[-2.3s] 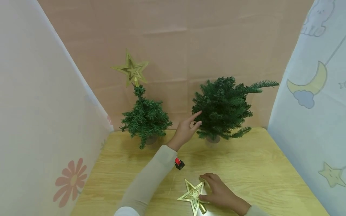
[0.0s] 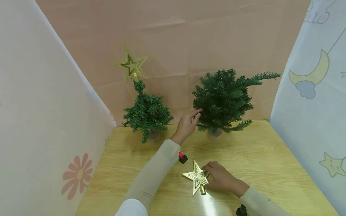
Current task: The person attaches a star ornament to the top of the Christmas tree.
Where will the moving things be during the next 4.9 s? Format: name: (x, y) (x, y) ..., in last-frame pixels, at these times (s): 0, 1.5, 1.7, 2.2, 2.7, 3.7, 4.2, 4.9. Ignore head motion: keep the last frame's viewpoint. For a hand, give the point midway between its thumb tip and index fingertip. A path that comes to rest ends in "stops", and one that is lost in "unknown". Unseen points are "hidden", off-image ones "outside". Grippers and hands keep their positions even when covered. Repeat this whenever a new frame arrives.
gold star tree topper: (198, 176) (199, 171) (198, 171) (199, 171) (201, 169) (208, 153) (213, 143) (227, 104)
right hand: (206, 180) (206, 171) (206, 170) (206, 170) (208, 168) (218, 152) (226, 141) (244, 102)

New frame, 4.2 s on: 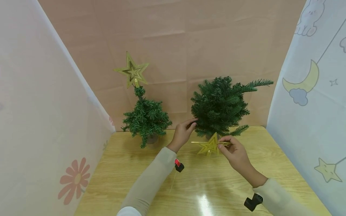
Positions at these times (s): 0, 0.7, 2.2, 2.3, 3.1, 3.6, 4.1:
gold star tree topper: (211, 146) (224, 108) (227, 73) (226, 73) (225, 75) (223, 76) (219, 80)
right hand: (223, 145) (240, 107) (242, 69) (241, 69) (239, 71) (236, 71) (231, 75)

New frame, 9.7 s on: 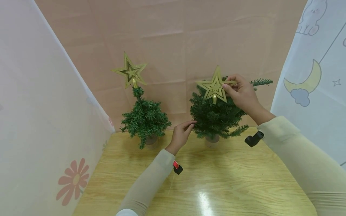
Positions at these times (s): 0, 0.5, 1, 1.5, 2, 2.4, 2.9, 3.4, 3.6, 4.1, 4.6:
gold star tree topper: (216, 87) (217, 85) (219, 82) stops

